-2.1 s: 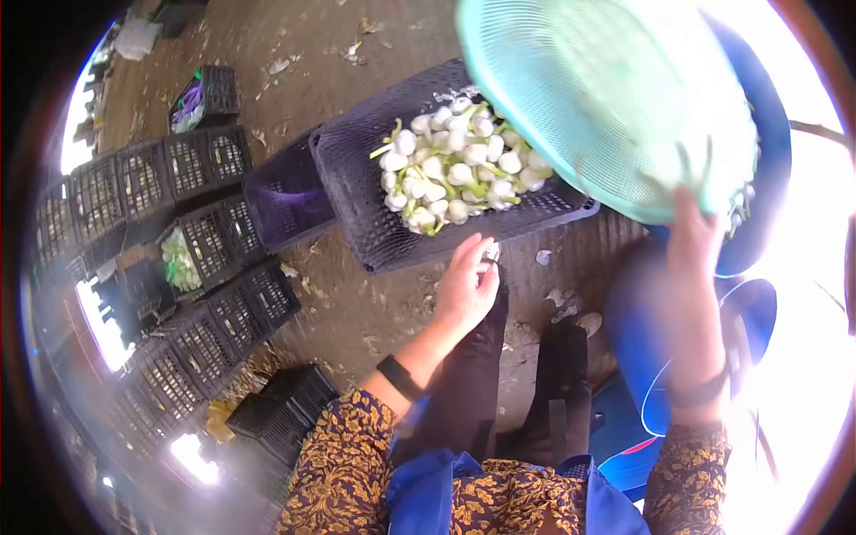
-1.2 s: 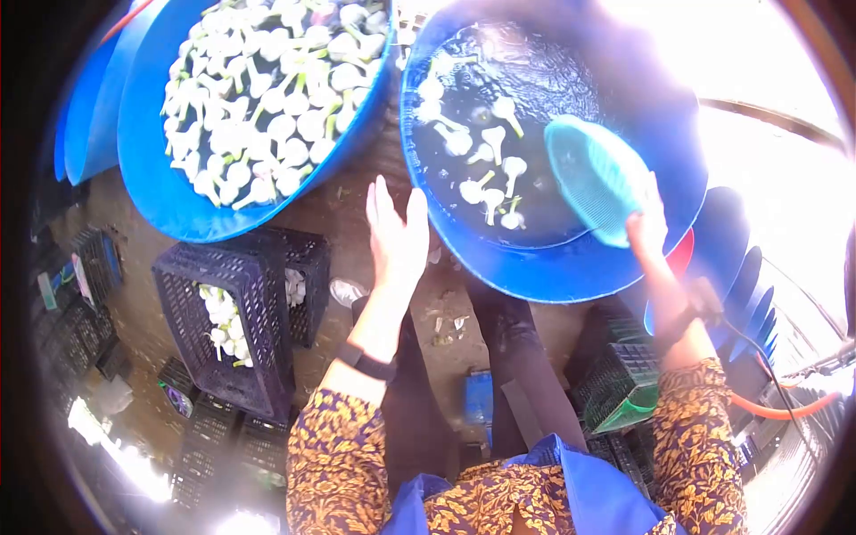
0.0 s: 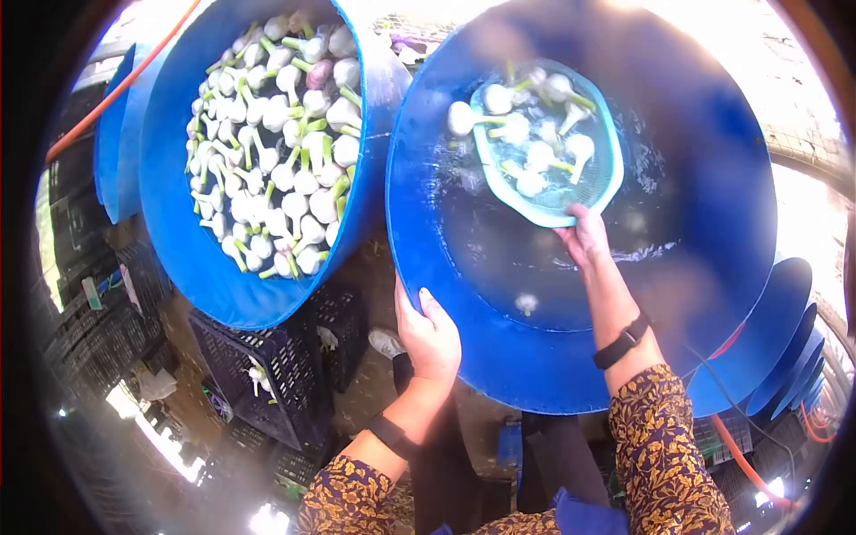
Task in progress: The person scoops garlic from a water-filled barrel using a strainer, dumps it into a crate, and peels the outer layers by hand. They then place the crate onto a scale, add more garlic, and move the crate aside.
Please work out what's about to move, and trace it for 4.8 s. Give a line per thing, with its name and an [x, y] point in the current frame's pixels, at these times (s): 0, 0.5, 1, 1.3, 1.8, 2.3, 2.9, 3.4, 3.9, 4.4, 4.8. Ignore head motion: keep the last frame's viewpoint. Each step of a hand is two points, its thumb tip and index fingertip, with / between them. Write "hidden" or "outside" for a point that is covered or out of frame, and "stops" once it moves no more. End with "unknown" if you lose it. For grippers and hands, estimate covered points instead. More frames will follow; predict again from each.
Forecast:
turquoise plastic strainer: [547, 142] [591, 164] [366, 232] [212, 327] [184, 312] [576, 203] [722, 215] [253, 125] [261, 194] [268, 202] [240, 172]
scoopful of garlic bulbs: [535, 131] [574, 138] [334, 223] [214, 318] [246, 366] hidden hidden hidden hidden hidden hidden
scoopful of garlic bulbs: hidden hidden hidden hidden hidden hidden hidden hidden hidden [306, 193] [268, 144]
left hand: [424, 293]/[401, 266] [422, 292]/[396, 261] [329, 409]/[307, 387] [280, 425]/[269, 418] [271, 404]/[258, 393] [272, 396]/[263, 382] [408, 402]/[375, 366] [290, 412]/[261, 388] [205, 307]/[192, 306] [209, 293]/[193, 295] [211, 296]/[193, 296]
right hand: [566, 209]/[567, 191] [620, 252]/[623, 222] [441, 435]/[451, 343] [215, 389]/[196, 359] [175, 365]/[165, 351] [630, 367]/[671, 319] [760, 327]/[785, 286] [267, 258]/[192, 123] [267, 188]/[229, 164] [271, 204]/[275, 192] [248, 188]/[256, 182]

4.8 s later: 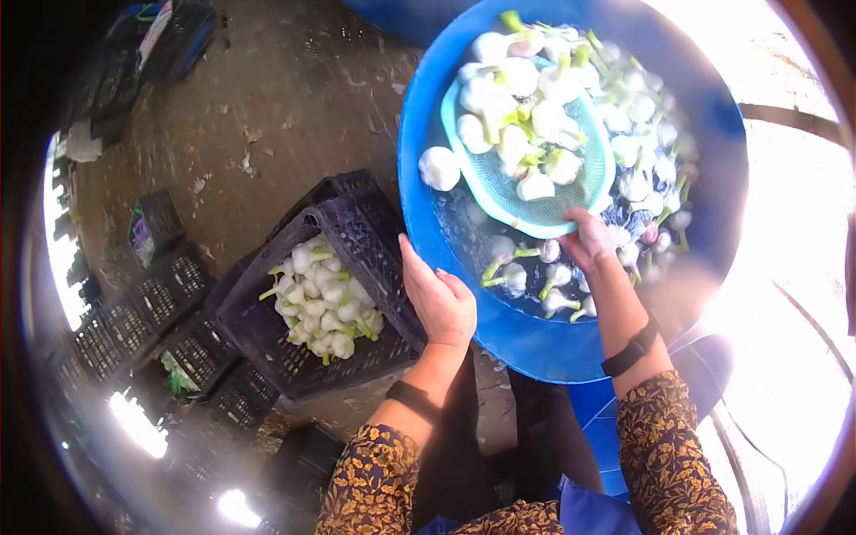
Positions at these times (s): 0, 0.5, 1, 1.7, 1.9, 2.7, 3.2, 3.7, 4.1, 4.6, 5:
turquoise plastic strainer: [528, 144] [611, 188] [363, 239] [390, 184] [592, 168] [631, 223] stops
white garlic bulb with green stem: hidden hidden hidden hidden [306, 355] [341, 332] [540, 318] [573, 261] [517, 258] [310, 327] hidden
large white garlic bulb with green stem: hidden hidden hidden hidden hidden hidden [281, 288] [281, 288] [271, 285] [269, 335] [362, 339]
scoopful of garlic bulbs: [522, 114] [608, 149] [350, 218] [286, 323] hidden hidden hidden hidden hidden hidden hidden
left hand: [440, 271]/[400, 237] [399, 350]/[375, 320] [306, 356]/[292, 337] [322, 383]/[322, 376] [321, 362]/[321, 359] [355, 339]/[330, 328] [531, 337]/[529, 303] [523, 305]/[527, 305] [288, 293]/[260, 293] [268, 321]/[278, 315] [377, 322]/[396, 292]
right hand: [566, 212]/[559, 202] [637, 307]/[640, 264] [426, 374]/[435, 334] [441, 360]/[471, 293] [650, 341]/[705, 288] [504, 334]/[516, 305] [552, 303]/[527, 289] [564, 261]/[564, 247] [507, 269]/[513, 259] [310, 340]/[304, 308] [383, 278]/[370, 288]

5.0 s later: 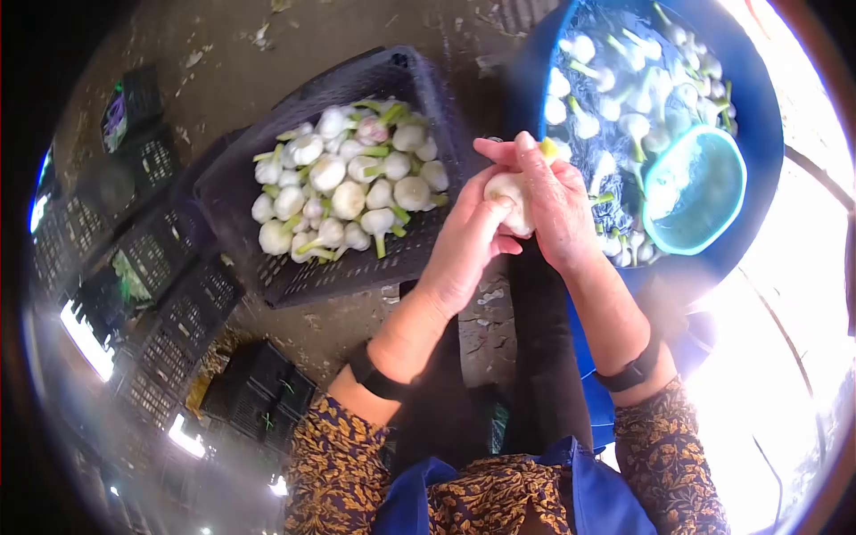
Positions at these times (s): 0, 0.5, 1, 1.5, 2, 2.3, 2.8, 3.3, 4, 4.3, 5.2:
large white garlic bulb with green stem: [515, 201] [658, 220] [694, 235] [651, 200] [613, 176] [668, 191] [688, 206] [680, 215] [676, 205] [620, 179] [655, 213]
left hand: [500, 192]/[508, 169] [619, 224]/[620, 191] [644, 224]/[651, 199] [631, 212]/[629, 191] [609, 175]/[587, 165] [642, 194]/[626, 176] [648, 204]/[647, 200] [618, 163]/[578, 127] [639, 206]/[638, 200] [626, 217]/[622, 198] [626, 218]/[617, 218]
right hand: [525, 141]/[488, 152] [656, 174]/[626, 179] [680, 196]/[649, 196] [653, 167]/[633, 170] [607, 162]/[590, 163] [667, 173]/[642, 178] [670, 180]/[642, 183] [668, 188]/[639, 183] [665, 175]/[645, 191] [618, 157]/[604, 165] [656, 184]/[645, 198]

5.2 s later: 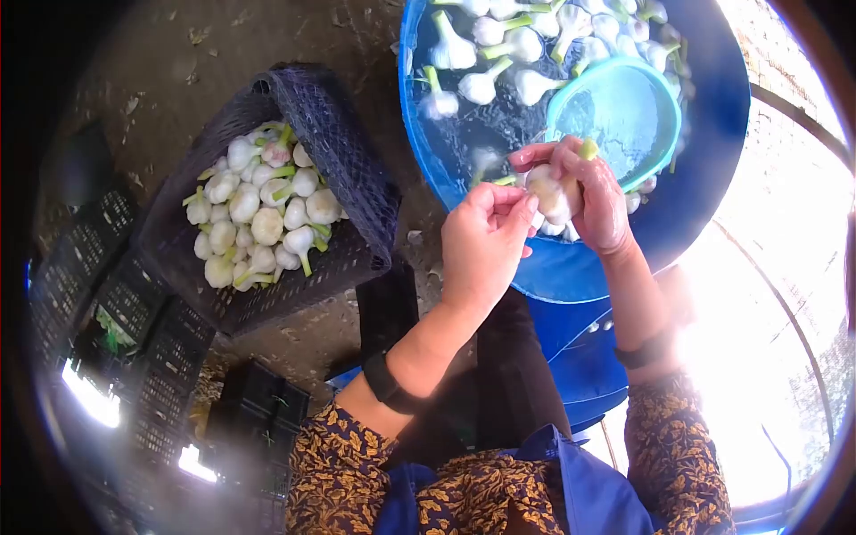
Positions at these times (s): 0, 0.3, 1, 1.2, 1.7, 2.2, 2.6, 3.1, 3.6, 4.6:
turquoise plastic strainer: [614, 126] [614, 126] [614, 126] [614, 126] [614, 126] [614, 126] [608, 119] [613, 127] [579, 67] [595, 17]
large white garlic bulb with green stem: [551, 194] [554, 202] [365, 184] [254, 230] hidden hidden hidden hidden hidden hidden
scoopful of garlic bulbs: hidden hidden hidden hidden hidden hidden hidden hidden [546, 25] outside
left hand: [534, 199]/[527, 200] [526, 198]/[526, 203] [359, 361]/[354, 338] [327, 357]/[328, 333] [261, 279]/[247, 255] [275, 196]/[254, 162] [465, 56]/outside [423, 68]/outside [424, 65]/outside [418, 63]/outside
right hand: [568, 151]/[557, 170] [571, 155]/[556, 174] [349, 153]/[356, 146] [255, 233]/[233, 201] [307, 266]/[297, 250] [616, 195]/[618, 209] [602, 143]/[601, 161] [619, 189]/[609, 183] [583, 115]/[589, 104] [602, 87]/[593, 71]

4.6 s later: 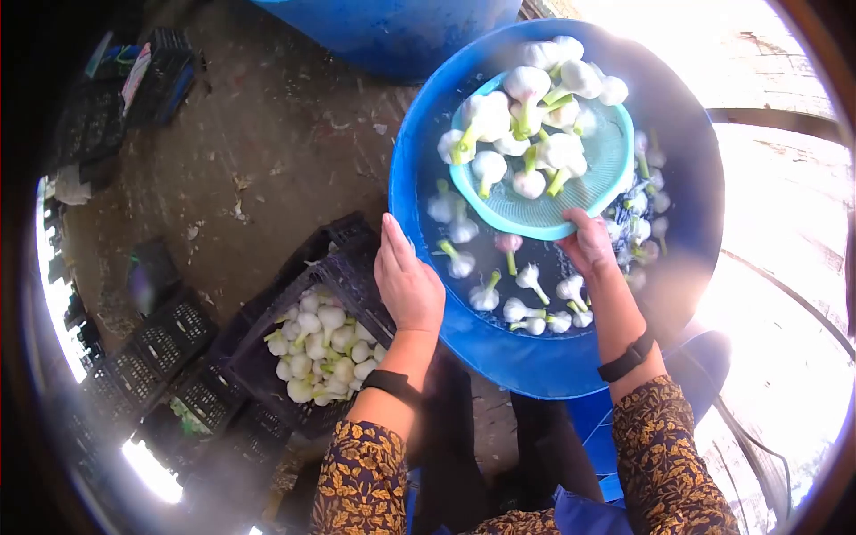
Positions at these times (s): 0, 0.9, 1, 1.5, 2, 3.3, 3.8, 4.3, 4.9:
turquoise plastic strainer: [542, 151] [378, 328] [324, 333] [249, 375] [648, 220] [505, 208] [550, 225] [464, 315] [255, 390]
scoopful of garlic bulbs: [531, 120] [364, 300] [309, 312] [269, 414] hidden hidden hidden hidden hidden
scoopful of garlic bulbs: hidden hidden hidden hidden hidden [484, 194] [540, 193] [509, 242] [309, 378]
left hand: [414, 258]/[385, 214] [326, 432]/[309, 419] [304, 432]/[292, 420] unknown
right hand: [565, 213]/[559, 196] [474, 400]/[469, 356] [415, 403]/[409, 365] [300, 406]/[254, 399] [710, 259]/[708, 220] [543, 252]/[535, 239] [590, 280]/[589, 252] [558, 390]/[556, 347] [306, 429]/[246, 422]

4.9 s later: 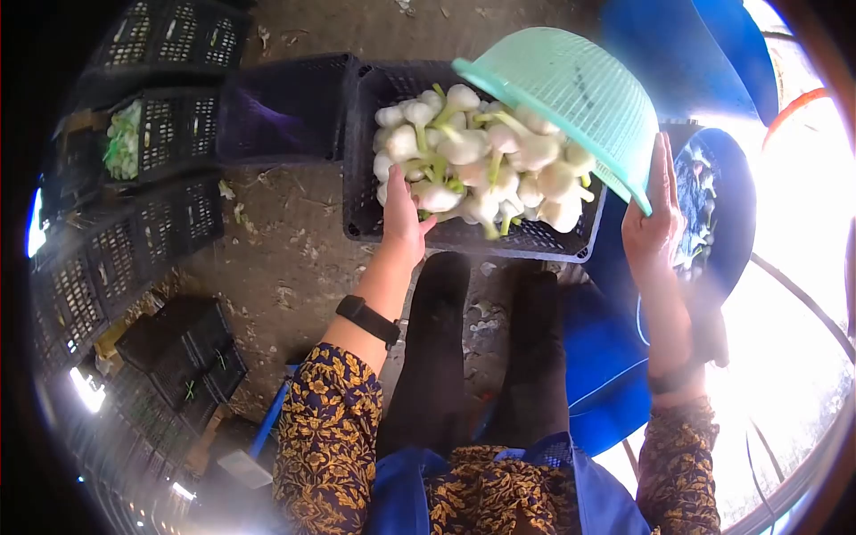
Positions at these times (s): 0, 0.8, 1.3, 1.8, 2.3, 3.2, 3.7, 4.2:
turquoise plastic strainer: [568, 110] [714, 274] [691, 289] [712, 255] [689, 190] [661, 211] [720, 225] [527, 102]
scoopful of garlic bulbs: [495, 160] [547, 155] hidden hidden hidden hidden hidden hidden
scoopful of garlic bulbs: hidden hidden hidden hidden [686, 184] [662, 197] [717, 205] [474, 138]
left hand: [397, 166]/[398, 169] [548, 176]/[551, 162] [545, 181]/[530, 174] [514, 176]/[504, 170] [643, 211]/[648, 201] [639, 240]/[647, 213] [546, 272]/[550, 244] [386, 153]/[384, 139]
right hand: [653, 194]/[663, 133] [709, 324]/[716, 318] [693, 324]/[695, 322] [708, 286]/[725, 284] [684, 213]/[689, 206] [674, 254]/[670, 239] [726, 286]/[733, 258] [630, 175]/[632, 111]

